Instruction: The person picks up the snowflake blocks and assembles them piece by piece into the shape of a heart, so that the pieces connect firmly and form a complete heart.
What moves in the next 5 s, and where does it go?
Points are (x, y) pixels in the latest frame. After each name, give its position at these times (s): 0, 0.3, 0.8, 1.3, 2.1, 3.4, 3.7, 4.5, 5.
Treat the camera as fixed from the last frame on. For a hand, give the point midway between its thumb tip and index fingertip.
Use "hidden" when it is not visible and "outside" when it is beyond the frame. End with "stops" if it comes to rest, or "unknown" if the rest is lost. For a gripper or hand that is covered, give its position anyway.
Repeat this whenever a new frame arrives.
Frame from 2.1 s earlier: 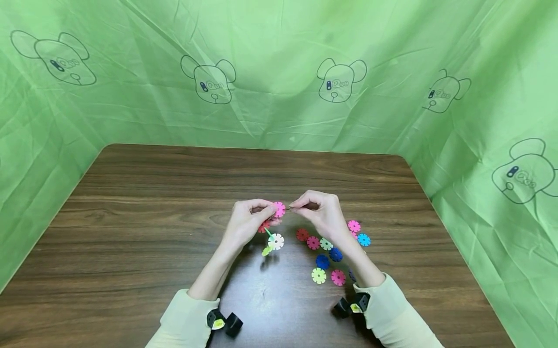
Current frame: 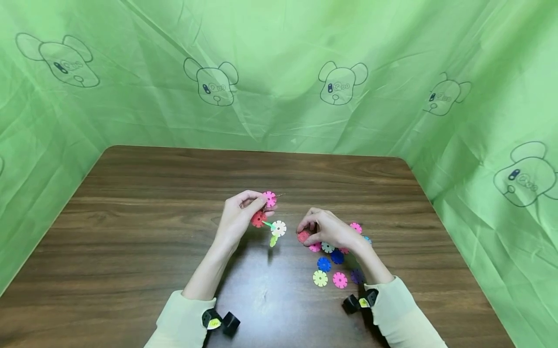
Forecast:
multicolored snowflake block chain: (262, 217) (262, 217) (265, 215) (271, 211) (272, 213) (276, 222) (274, 222) (269, 217) (267, 216)
red snowflake block: (303, 236) (304, 236) (306, 215) (307, 201) (303, 204) (299, 200) (297, 201) (286, 197) (283, 195)
left hand: (267, 199) (267, 200) (271, 199) (278, 204) (281, 208) (282, 202) (281, 203) (276, 199) (273, 198)
right hand: (299, 240) (300, 240) (301, 219) (306, 201) (303, 204) (300, 196) (299, 199) (305, 199) (309, 232)

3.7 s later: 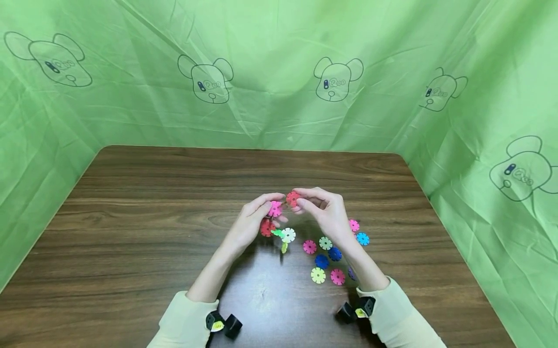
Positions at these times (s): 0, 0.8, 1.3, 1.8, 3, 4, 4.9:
red snowflake block: (293, 198) (282, 194) (279, 192) (278, 190) (281, 198) (282, 202) (288, 208)
pink snowflake block: (310, 247) (310, 247) (310, 247) (307, 244) (303, 199) (292, 195) (297, 205)
left hand: (277, 201) (272, 197) (269, 195) (268, 193) (271, 199) (273, 202) (282, 214)
right hand: (295, 197) (301, 196) (306, 230) (304, 248) (302, 199) (296, 196) (297, 206)

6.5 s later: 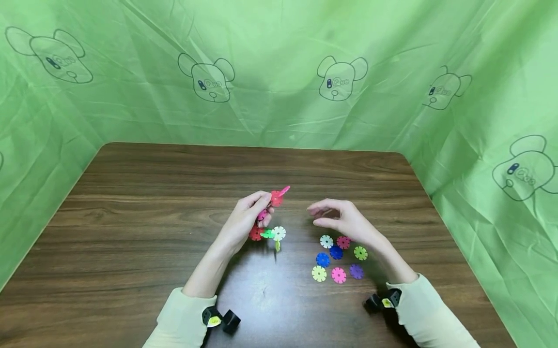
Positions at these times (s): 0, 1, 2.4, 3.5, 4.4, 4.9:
red snowflake block: (276, 198) (278, 198) (285, 206) (286, 209) (280, 207) (277, 207)
pink snowflake block: (284, 190) (286, 190) (294, 200) (294, 203) (286, 200) (283, 199)
white snowflake block: (326, 241) (329, 241) (312, 194) (305, 197) (297, 192) (294, 192)
left hand: (273, 203) (274, 203) (283, 207) (283, 208) (281, 196) (280, 196)
right hand: (311, 218) (324, 244) (312, 192) (303, 197) (310, 189) (330, 198)

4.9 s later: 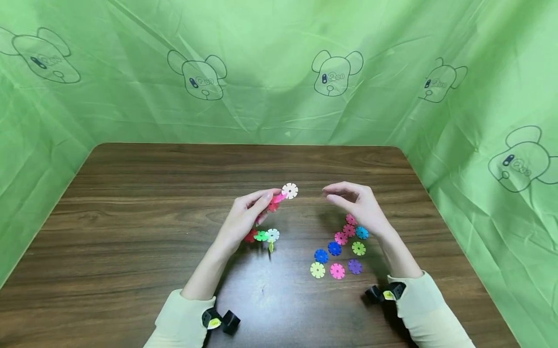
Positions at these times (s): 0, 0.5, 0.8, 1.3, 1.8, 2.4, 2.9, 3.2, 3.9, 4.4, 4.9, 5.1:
multicolored snowflake block chain: (262, 217) (261, 217) (260, 217) (262, 219) (261, 219) (256, 213) (256, 212) (255, 207) (260, 208) stops
pink snowflake block: (351, 219) (351, 219) (351, 219) (351, 218) (348, 206) (318, 188) (310, 186) (309, 186) (309, 192) (307, 194) (306, 190) (306, 188)
left hand: (276, 195) (276, 195) (275, 196) (277, 197) (277, 197) (271, 189) (271, 188) (279, 198) (284, 203) stops
right hand: (327, 195) (344, 208) (346, 216) (350, 219) (344, 206) (316, 187) (309, 186) (307, 186) (305, 194) (304, 195) (302, 189) (303, 185)

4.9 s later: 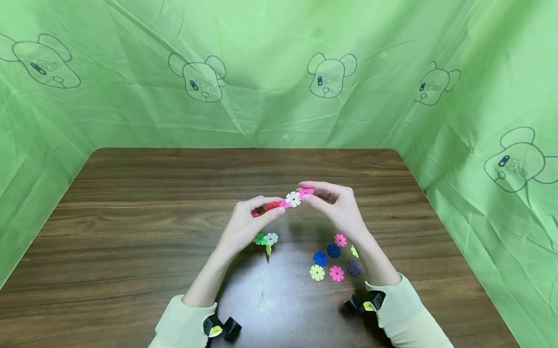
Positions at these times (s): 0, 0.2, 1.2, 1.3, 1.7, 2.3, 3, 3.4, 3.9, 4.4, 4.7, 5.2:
white snowflake block: (293, 199) (293, 198) (293, 197) (294, 196) (291, 191) (289, 189) (290, 190) (290, 192) (290, 193) (290, 197) (291, 197) (293, 200)
pink snowflake block: (305, 192) (306, 190) (303, 193) (304, 190) (302, 183) (300, 180) (301, 182) (301, 184) (301, 186) (301, 190) (302, 191) (304, 196)
pink snowflake block: (348, 232) (348, 232) (348, 232) (348, 232) (348, 232) (348, 232) (348, 232) (348, 232) (350, 232) (341, 211) (331, 196) (319, 189)
left hand: (283, 207) (283, 207) (280, 200) (277, 196) (269, 191) (272, 194) (273, 194) (274, 196) (276, 199) (280, 205) stops
right hand: (301, 191) (302, 188) (300, 185) (303, 183) (315, 177) (334, 196) (344, 221) (346, 233) (348, 235) (341, 210) (332, 194) (322, 185)

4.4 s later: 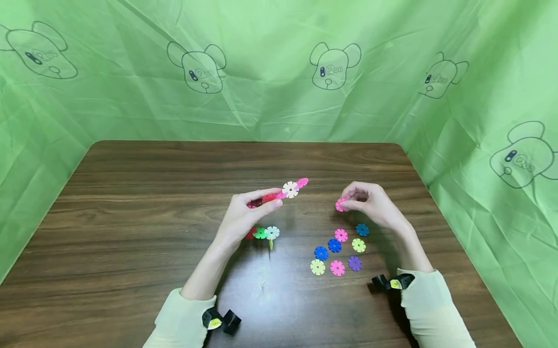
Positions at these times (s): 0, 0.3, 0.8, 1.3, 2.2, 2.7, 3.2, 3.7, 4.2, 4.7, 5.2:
multicolored snowflake block chain: (256, 205) (256, 203) (258, 204) (259, 205) (258, 205) (259, 206) (259, 204) (264, 211) (268, 217) (270, 203) (278, 191)
red snowflake block: (269, 199) (269, 198) (271, 200) (271, 200) (269, 200) (270, 202) (269, 199) (276, 207) (280, 208) (285, 196) (291, 188)
pink snowflake block: (281, 195) (281, 195) (283, 198) (283, 199) (281, 198) (283, 201) (281, 196) (285, 199) (288, 203) (294, 194) (302, 187)
white snowflake block: (290, 189) (291, 190) (293, 193) (294, 194) (291, 195) (293, 196) (291, 192) (294, 196) (301, 202) (306, 194) (312, 185)
pink snowflake block: (302, 183) (302, 184) (305, 189) (305, 190) (303, 191) (304, 192) (303, 187) (307, 189) (311, 190) (316, 192) (321, 185)
pink snowflake block: (342, 205) (332, 189) (320, 182) (316, 183) (313, 185) (314, 186) (312, 180) (312, 184) (318, 186) (323, 187) (330, 189)
left hand: (280, 198) (280, 198) (282, 201) (283, 202) (281, 202) (283, 203) (281, 200) (283, 202) (280, 197) (266, 179) (253, 183)
right hand: (341, 204) (333, 188) (323, 178) (318, 182) (316, 184) (315, 185) (314, 176) (294, 203) (294, 205) (298, 195) (304, 187)

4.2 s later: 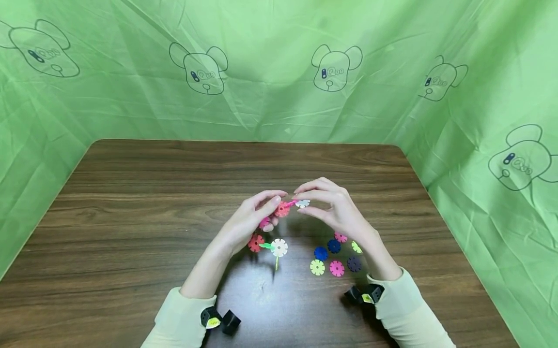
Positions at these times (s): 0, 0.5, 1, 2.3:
multicolored snowflake block chain: (270, 218) (272, 205) (280, 193) (271, 216)
red snowflake block: (282, 210) (287, 198) (293, 190) (280, 219)
pink snowflake block: (290, 204) (296, 195) (304, 189) (288, 220)
white snowflake block: (303, 203) (308, 195) (314, 187) (296, 220)
pink snowflake block: (313, 192) (317, 193) (323, 187) (305, 223)
pink snowflake block: (320, 187) (326, 189) (332, 191) hidden
left hand: (282, 198) (269, 181) (256, 184) (269, 198)
right hand: (296, 207) (300, 197) (306, 188) (295, 218)

